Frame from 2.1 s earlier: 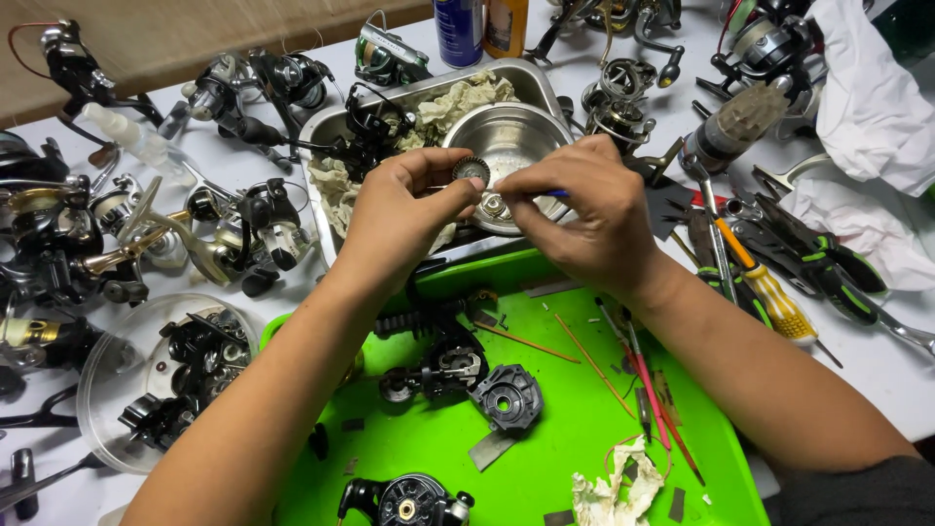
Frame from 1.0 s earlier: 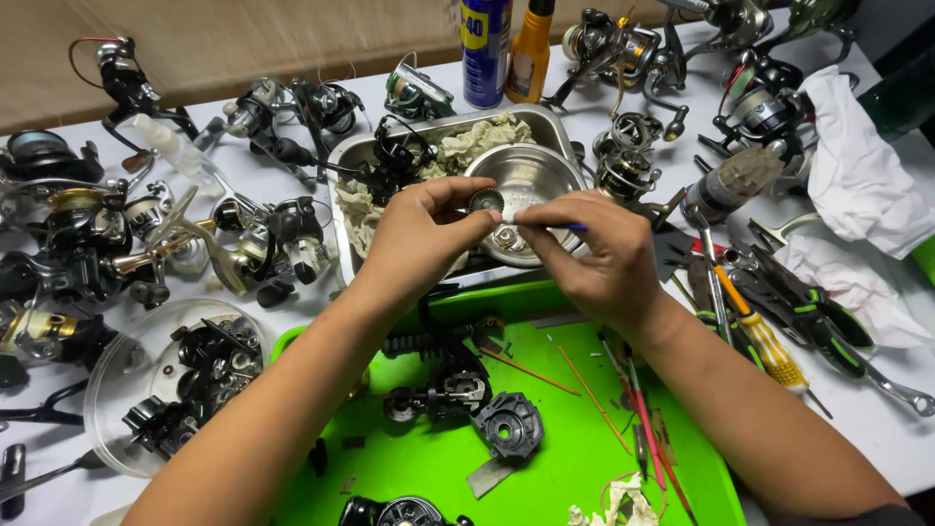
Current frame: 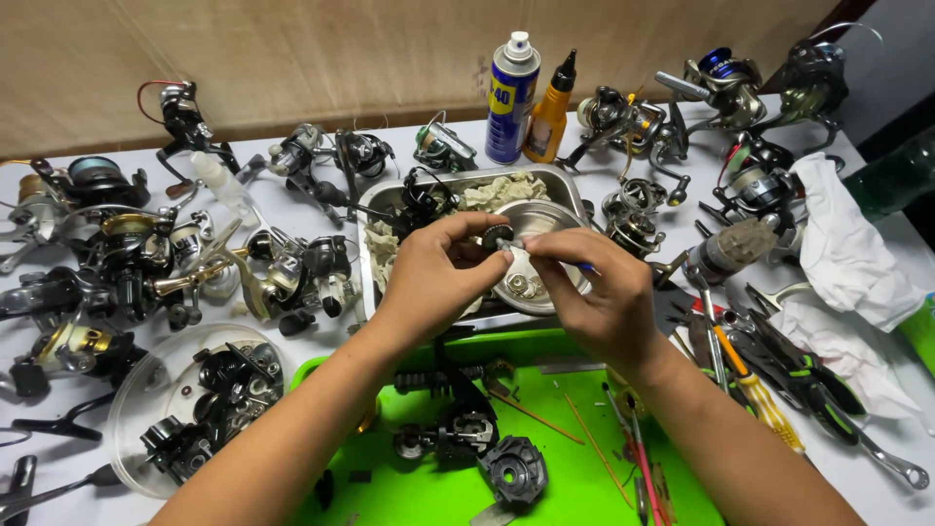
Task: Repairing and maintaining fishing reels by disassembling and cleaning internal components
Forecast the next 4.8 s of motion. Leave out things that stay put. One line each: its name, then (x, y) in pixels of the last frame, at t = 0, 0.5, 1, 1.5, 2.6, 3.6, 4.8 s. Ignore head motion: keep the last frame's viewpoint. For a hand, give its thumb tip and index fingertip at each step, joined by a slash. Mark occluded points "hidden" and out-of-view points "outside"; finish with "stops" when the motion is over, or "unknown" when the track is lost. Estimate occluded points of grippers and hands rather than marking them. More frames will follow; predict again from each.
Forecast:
thin blue-handled brush: (555, 256) (570, 264) (562, 276) (567, 272) (575, 241) (574, 269) (573, 263)
left hand: (503, 259)/(501, 225) (524, 267)/(518, 226) (519, 266)/(516, 226) (518, 267)/(512, 226) (490, 222)/(493, 216) (492, 236)/(501, 226) (481, 232)/(495, 231)
right hand: (529, 253)/(524, 254) (547, 257)/(545, 258) (533, 270)/(531, 272) (538, 265)/(532, 268) (562, 240)/(559, 239) (543, 263)/(546, 261) (548, 259)/(549, 259)

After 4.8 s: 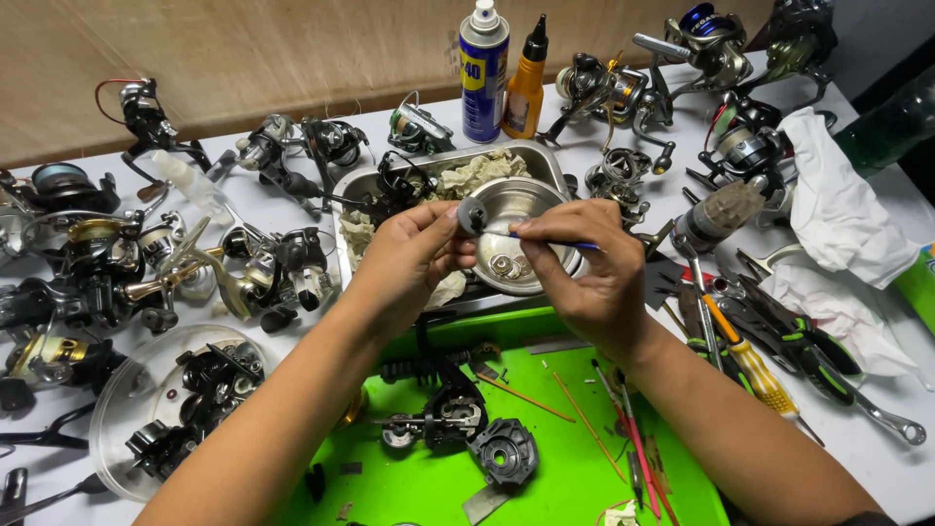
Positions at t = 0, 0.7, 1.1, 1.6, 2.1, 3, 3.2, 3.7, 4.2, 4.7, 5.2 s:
small grey metal gear: (472, 216) (471, 226) (479, 238) (472, 228) (467, 215) (480, 225) stops
left hand: (457, 214)/(473, 213) (463, 221)/(482, 228) (468, 227)/(482, 242) (457, 215)/(473, 231) (454, 211)/(472, 216) (471, 227)/(473, 216) (474, 230)/(465, 214) (463, 223)/(451, 207) (464, 224)/(454, 207) (465, 227)/(457, 208) (469, 230)/(461, 210)
right hand: (521, 237)/(521, 237) (525, 234)/(527, 235) (523, 232)/(523, 231) (524, 237)/(523, 238) (505, 250)/(502, 247) (511, 232)/(513, 231) (517, 222)/(518, 221) (506, 240)/(510, 239) (513, 234)/(517, 236) (519, 229)/(520, 232) (523, 221)/(525, 226)

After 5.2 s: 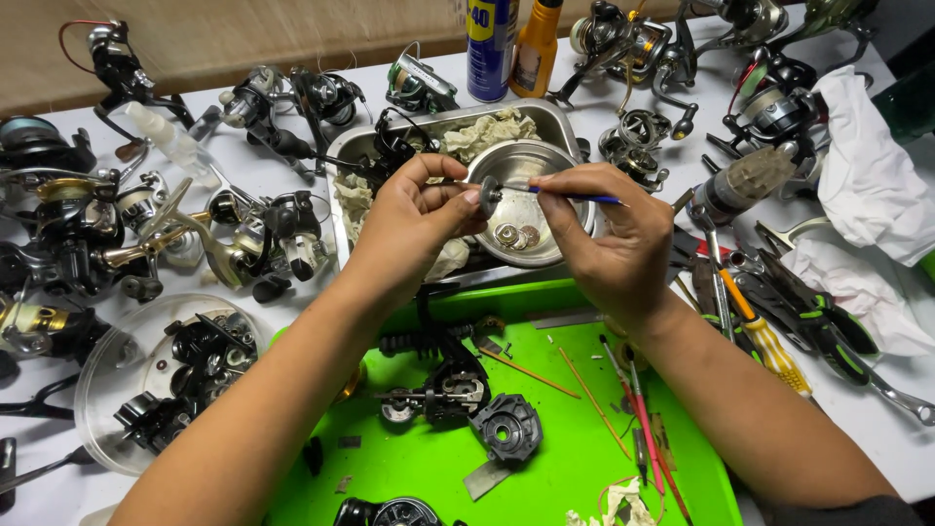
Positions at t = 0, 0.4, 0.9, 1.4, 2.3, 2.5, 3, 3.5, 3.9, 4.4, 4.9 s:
small grey metal gear: (489, 194) (489, 195) (490, 195) (489, 195) (484, 186) (482, 183) (476, 176) (479, 171) stops
thin blue-handled brush: (560, 194) (562, 207) (563, 202) (562, 205) (563, 192) (568, 175) (532, 200) (549, 185) (558, 188) stops
left hand: (476, 197)/(466, 174) (472, 195)/(463, 175) (477, 194)/(464, 173) (478, 195)/(464, 172) (473, 188)/(460, 167) (471, 184)/(459, 162) (474, 176)/(464, 160) stops
right hand: (538, 186)/(540, 192) (531, 201)/(536, 204) (539, 195)/(543, 199) (534, 195)/(538, 200) (544, 186)/(545, 187) (552, 167)/(555, 167) (513, 216)/(511, 198) (531, 193)/(531, 186) (551, 201)/(551, 195) (551, 210)/(553, 204) (553, 207)/(553, 197)

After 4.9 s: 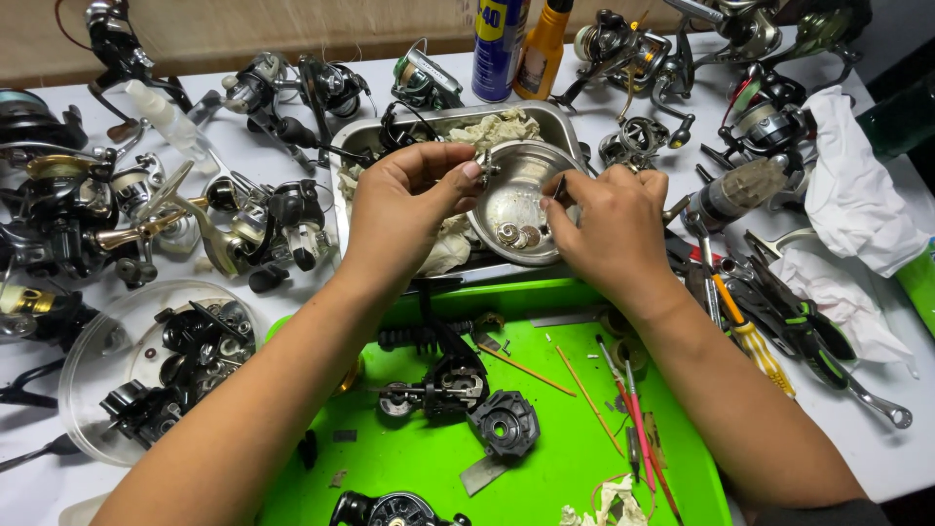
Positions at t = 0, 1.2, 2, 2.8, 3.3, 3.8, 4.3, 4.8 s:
small grey metal gear: (484, 164) (490, 187) (487, 181) (496, 191) (497, 196) (497, 192) (490, 184) (495, 183)
left hand: (481, 168)/(474, 153) (483, 184)/(486, 170) (481, 180)/(486, 167) (488, 191)/(489, 178) (486, 198)/(487, 183) (486, 193)/(487, 175) (486, 184)/(479, 155) (488, 188)/(481, 159)
right hand: (554, 207)/(555, 197) (547, 183)/(551, 182) (541, 195)/(550, 194) (547, 185)/(555, 183) (537, 196)/(548, 194) (550, 183)/(557, 184) (540, 189)/(551, 188) (550, 181)/(555, 175)

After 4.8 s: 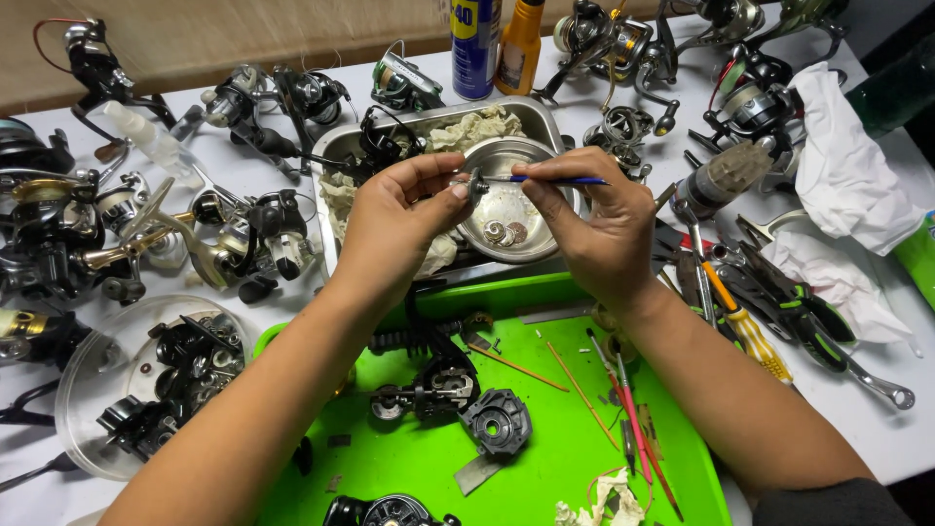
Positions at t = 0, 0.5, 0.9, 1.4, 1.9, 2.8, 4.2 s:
small grey metal gear: (475, 184) (477, 182) (468, 179) (464, 190) (466, 194) (470, 200) (470, 207)
thin blue-handled brush: (545, 180) (544, 193) (554, 174) (525, 196) (520, 196) (526, 193) (519, 206)
left hand: (468, 190)/(461, 161) (467, 189)/(461, 161) (462, 188)/(459, 153) (462, 198)/(469, 163) (460, 197)/(479, 166) (468, 201)/(481, 180) (476, 210)/(480, 201)
right hand: (524, 180)/(529, 174) (518, 192)/(525, 189) (538, 175)/(543, 169) (509, 194)/(507, 183) (504, 198)/(498, 181) (509, 194)/(514, 191) (496, 207)/(496, 203)

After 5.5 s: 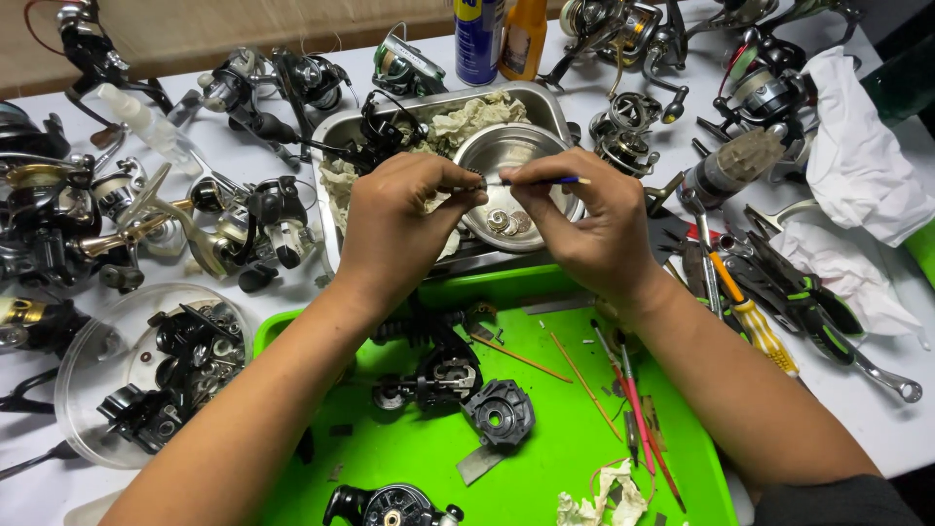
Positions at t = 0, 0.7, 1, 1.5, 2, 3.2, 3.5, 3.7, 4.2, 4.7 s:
thin blue-handled brush: (544, 180) (546, 187) (544, 188) (536, 199) (538, 186) (531, 197) (537, 192) (532, 199) (535, 205) (539, 194)
left hand: (482, 192)/(481, 182) (488, 190)/(476, 179) (488, 187)/(472, 175) (487, 189)/(475, 167) (481, 183)/(467, 160) (484, 187)/(468, 168) (483, 184)/(466, 163) (484, 185)/(470, 162) (476, 179)/(471, 154) (486, 188)/(475, 145)
right hand: (506, 182)/(506, 182) (503, 183)/(499, 176) (503, 186)/(500, 181) (502, 195)/(500, 197) (506, 188)/(509, 186) (504, 198)/(508, 202) (507, 191)/(507, 194) (503, 201)/(503, 202) (506, 194)/(498, 205) (505, 189)/(499, 198)

